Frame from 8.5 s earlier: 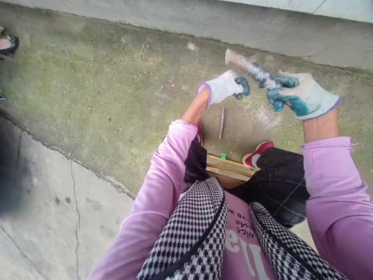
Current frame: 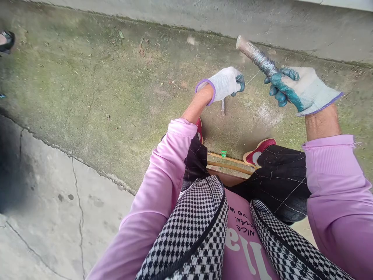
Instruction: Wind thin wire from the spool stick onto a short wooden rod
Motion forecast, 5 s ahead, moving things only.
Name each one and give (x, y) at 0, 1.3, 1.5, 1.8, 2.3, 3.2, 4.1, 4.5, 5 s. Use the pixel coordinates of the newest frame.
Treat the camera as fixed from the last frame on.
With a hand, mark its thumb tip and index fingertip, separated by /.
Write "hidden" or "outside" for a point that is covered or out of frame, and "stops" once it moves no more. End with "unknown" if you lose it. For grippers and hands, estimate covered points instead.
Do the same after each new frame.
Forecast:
large wooden stick wound with silver wire: (266, 66) (266, 67) (266, 67) (265, 69) (265, 69) (257, 99) (275, 63) (266, 83) (280, 67)
small thin wooden stick with wire: (224, 103) (224, 103) (224, 103) (224, 103) (224, 103) (224, 103) (224, 109) (223, 112) (226, 107)
right hand: (263, 80)/(267, 85) (262, 87)/(268, 85) (261, 88)/(269, 85) (265, 91)/(270, 86) (263, 91)/(270, 86) (265, 111)/(269, 110) (274, 85)/(276, 80) (268, 97)/(272, 97) (270, 98)/(272, 93)

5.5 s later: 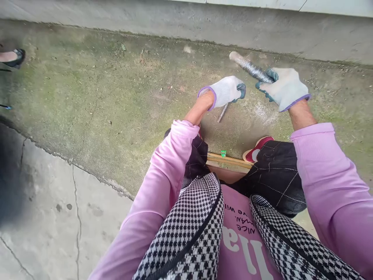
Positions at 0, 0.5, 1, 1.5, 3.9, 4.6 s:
large wooden stick wound with silver wire: (256, 72) (243, 134) (249, 125) (249, 104) (244, 132) (263, 89)
small thin wooden stick with wire: (224, 110) (235, 127) (233, 141) (234, 140) hidden (219, 141)
left hand: (238, 98)/(240, 100) (229, 127)/(227, 128) (234, 124)/(235, 126) (234, 126)/(236, 128) unknown
right hand: (257, 88)/(263, 86) (251, 142)/(254, 141) (261, 133)/(264, 133) (245, 124)/(248, 118) (253, 140)/(260, 136) (260, 106)/(265, 104)

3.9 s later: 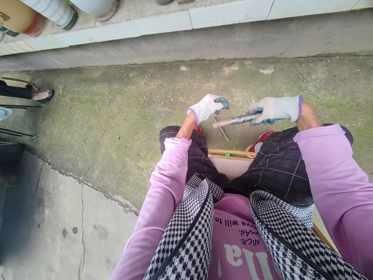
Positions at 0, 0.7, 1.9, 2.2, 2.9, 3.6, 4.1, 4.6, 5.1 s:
large wooden stick wound with silver wire: (239, 120) (248, 78) (238, 90) (241, 105) (243, 84) (241, 77) (238, 124) (240, 90) (235, 115)
right hand: (249, 126)/(255, 122) (248, 94)/(253, 90) (243, 103)/(248, 101) (247, 114)/(252, 112) (244, 102)/(248, 96) (237, 96)/(241, 94) (248, 130)/(254, 123) (243, 104)/(249, 99) (241, 127)/(248, 120)

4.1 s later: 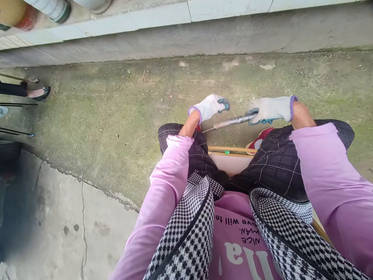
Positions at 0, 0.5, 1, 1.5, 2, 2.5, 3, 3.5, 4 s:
large wooden stick wound with silver wire: (238, 121) (240, 86) (236, 111) (256, 64) (241, 116) (236, 88) (238, 118) (245, 64) (220, 65)
small thin wooden stick with wire: (211, 129) (215, 123) (216, 123) (217, 122) (217, 122) (219, 123) (222, 120) (223, 113) (225, 107)
left hand: (225, 109)/(227, 110) (231, 111)/(231, 111) (227, 106)/(227, 106) (231, 113)/(232, 112) (227, 105)/(227, 105) (228, 111)/(235, 106) (223, 109)/(227, 111) (217, 65)/(215, 69) (226, 72)/(224, 63)
right hand: (248, 127)/(255, 120) (243, 101)/(250, 95) (242, 124)/(248, 117) (246, 86)/(254, 82) (249, 123)/(255, 118) (242, 102)/(243, 100) (244, 119)/(251, 117) (243, 83)/(247, 79) (232, 77)/(230, 73)

